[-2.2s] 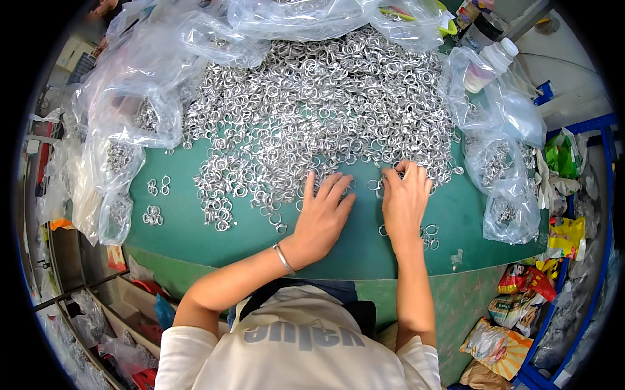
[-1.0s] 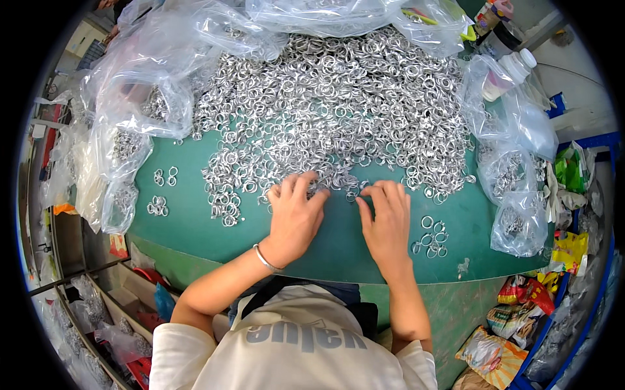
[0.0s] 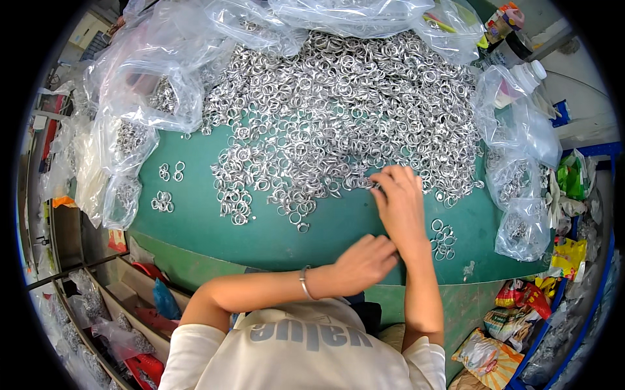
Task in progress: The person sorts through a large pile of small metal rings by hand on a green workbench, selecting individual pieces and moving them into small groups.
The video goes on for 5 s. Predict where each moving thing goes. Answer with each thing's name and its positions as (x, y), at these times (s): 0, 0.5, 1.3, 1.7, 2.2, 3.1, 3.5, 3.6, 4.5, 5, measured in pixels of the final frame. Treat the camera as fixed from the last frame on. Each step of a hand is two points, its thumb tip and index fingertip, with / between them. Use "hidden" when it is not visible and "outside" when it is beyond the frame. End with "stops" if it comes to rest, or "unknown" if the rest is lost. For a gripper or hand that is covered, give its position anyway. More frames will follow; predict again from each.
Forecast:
thin silver ring: (405, 235) (405, 235) (405, 235) (398, 231) (402, 207) (367, 187) (368, 199) stops
silver ring with ornament: hidden hidden (367, 239) (362, 244) (355, 247) (361, 251) stops
left hand: (382, 267)/(392, 256) (390, 244)/(405, 228) (348, 255)/(372, 239) (347, 254)/(362, 241) (352, 262)/(358, 253) (353, 262)/(365, 242) (341, 197)/(347, 178) (340, 191)/(347, 171) (350, 214)/(355, 206) (352, 215)/(358, 212)
right hand: (378, 190)/(376, 177) (419, 213)/(421, 200) (408, 247)/(417, 230) (398, 235)/(404, 221) (404, 212)/(408, 203) (376, 199)/(379, 194) (365, 204)/(369, 193) (357, 188)/(364, 180) (367, 214)/(368, 213) (365, 215)/(364, 214)

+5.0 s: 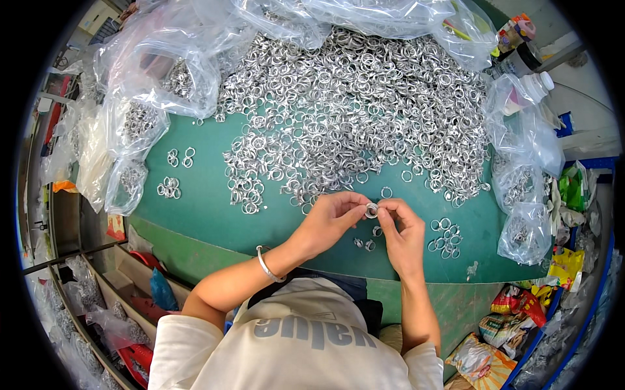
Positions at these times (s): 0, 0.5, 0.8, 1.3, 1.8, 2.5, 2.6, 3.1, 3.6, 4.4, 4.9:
small bunch of silver rings: (371, 210) (371, 210) (371, 213) (375, 216) (372, 218) (373, 224) (372, 227) (375, 232) (370, 224) (369, 241) (376, 245)
left hand: (365, 209)/(370, 207) (362, 212)/(365, 202) (362, 217)/(366, 207) (365, 221)/(369, 212) (368, 223)/(371, 209) (372, 234)/(374, 213) (371, 238)/(374, 215) (372, 241)/(378, 221) (363, 230)/(367, 215) (360, 255)/(369, 229) (334, 223)/(344, 196)
right hand: (377, 210)/(377, 209) (373, 213)/(374, 208) (372, 216)/(375, 208) (375, 221)/(380, 211) (372, 222)/(377, 216) (375, 223)/(383, 219) (377, 225)/(381, 221) (383, 240)/(373, 231) (376, 229)/(372, 226) (374, 252)/(377, 229) (374, 225)/(379, 198)

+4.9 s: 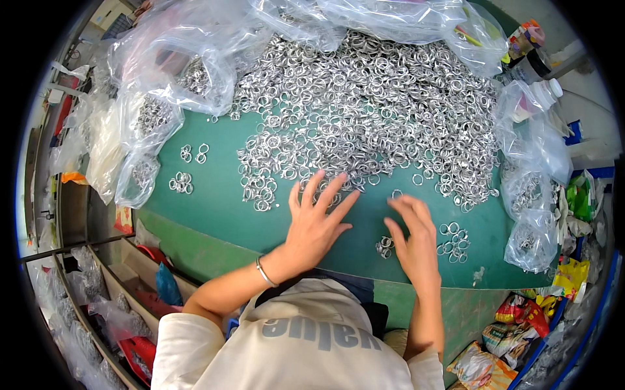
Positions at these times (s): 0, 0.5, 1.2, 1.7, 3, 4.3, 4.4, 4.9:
small silver ring: hidden hidden (353, 186) (348, 209) (341, 229) (375, 227) (375, 228) hidden
left hand: (344, 223)/(356, 197) (297, 174)/(302, 155) (345, 199)/(347, 185) (337, 216)/(344, 206) (334, 236)/(340, 220) (308, 200)/(309, 179) (312, 215)/(314, 196) (372, 252)/(381, 231)
right hand: (384, 227)/(390, 200) (394, 184)/(393, 177) (358, 195)/(359, 184) (354, 215)/(352, 205) (341, 191)/(337, 178) (381, 228)/(381, 224) (381, 227)/(381, 224) (395, 220)/(396, 208)

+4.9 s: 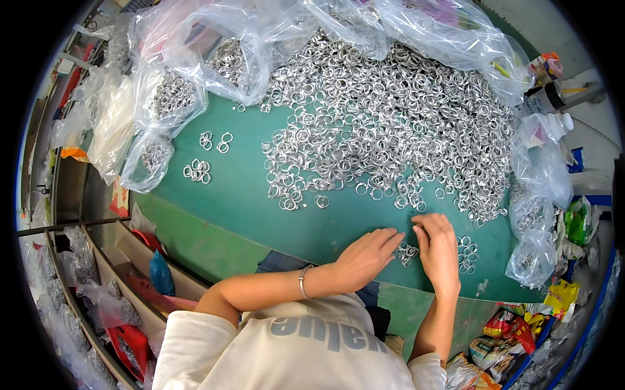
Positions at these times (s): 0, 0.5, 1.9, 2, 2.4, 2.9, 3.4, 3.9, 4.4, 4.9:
silver ring with ornament: hidden hidden (383, 184) (383, 184) (386, 180) (386, 172) (388, 184) (385, 187) (381, 188) (391, 215)
small silver ring: hidden hidden hidden hidden hidden hidden hidden (422, 185) (408, 222) (395, 218)
left hand: (389, 259)/(400, 238) (376, 188)/(390, 170) (361, 171)/(368, 162) (362, 171)/(368, 160) (381, 188)/(381, 183) (379, 176)/(380, 172) (379, 195)/(383, 190) (377, 184)/(380, 182) (374, 187)/(375, 183) (384, 213)/(389, 207)
right hand: (414, 230)/(416, 218) (420, 202)/(423, 190) (440, 192)/(444, 186) (441, 190)/(445, 185) (430, 189)/(432, 185) (428, 193)/(432, 189) (423, 194)/(429, 181) (423, 189)/(426, 182) (409, 228)/(412, 217) (393, 236)/(400, 216)

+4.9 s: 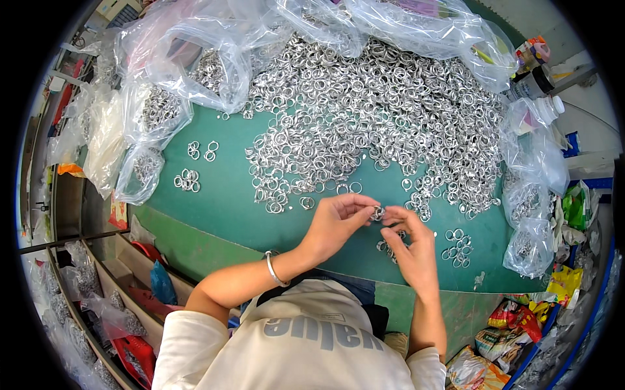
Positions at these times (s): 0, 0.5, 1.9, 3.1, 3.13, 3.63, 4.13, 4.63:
silver ring with ornament: (377, 213) (384, 219) (380, 237) (362, 226) (362, 226) hidden hidden hidden
small silver ring: (382, 214) (389, 219) (383, 236) (404, 245) (414, 246) hidden hidden hidden
left hand: (370, 210)/(376, 204) (373, 222)/(377, 216) (373, 232)/(373, 232) (358, 223)/(364, 223) (357, 222)/(363, 222) (374, 229)/(377, 211) (369, 168)/(374, 160) (387, 186)/(388, 179)
right hand: (380, 233)/(387, 213) (383, 229)/(389, 210) (384, 243)/(385, 229) (409, 245)/(410, 239) (418, 244)/(417, 238) (425, 223)/(438, 207) (428, 176)/(439, 152) (408, 198)/(411, 194)

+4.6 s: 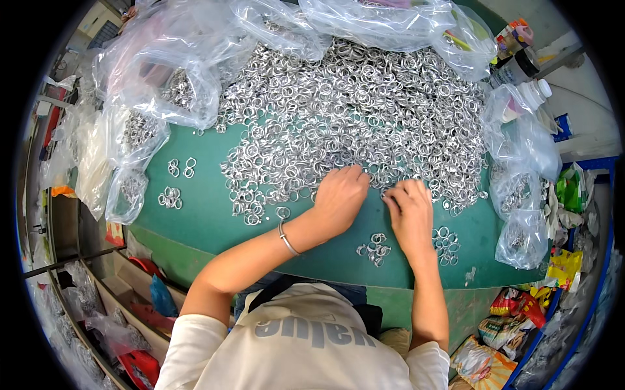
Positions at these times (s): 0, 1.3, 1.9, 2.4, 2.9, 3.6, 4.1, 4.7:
left hand: (364, 188)/(364, 181) (362, 180)/(365, 175) (347, 181)/(347, 176) (347, 186)/(348, 181) (368, 190)/(367, 179) (350, 194)/(347, 184) (343, 192)/(343, 184) (341, 195)/(342, 186)
right hand: (387, 199)/(389, 194) (418, 201)/(424, 192) (385, 184)/(399, 158) (415, 168)/(415, 154) (410, 188)/(411, 178) (411, 183)/(416, 176) (418, 193)/(423, 177) (415, 181)/(420, 167)

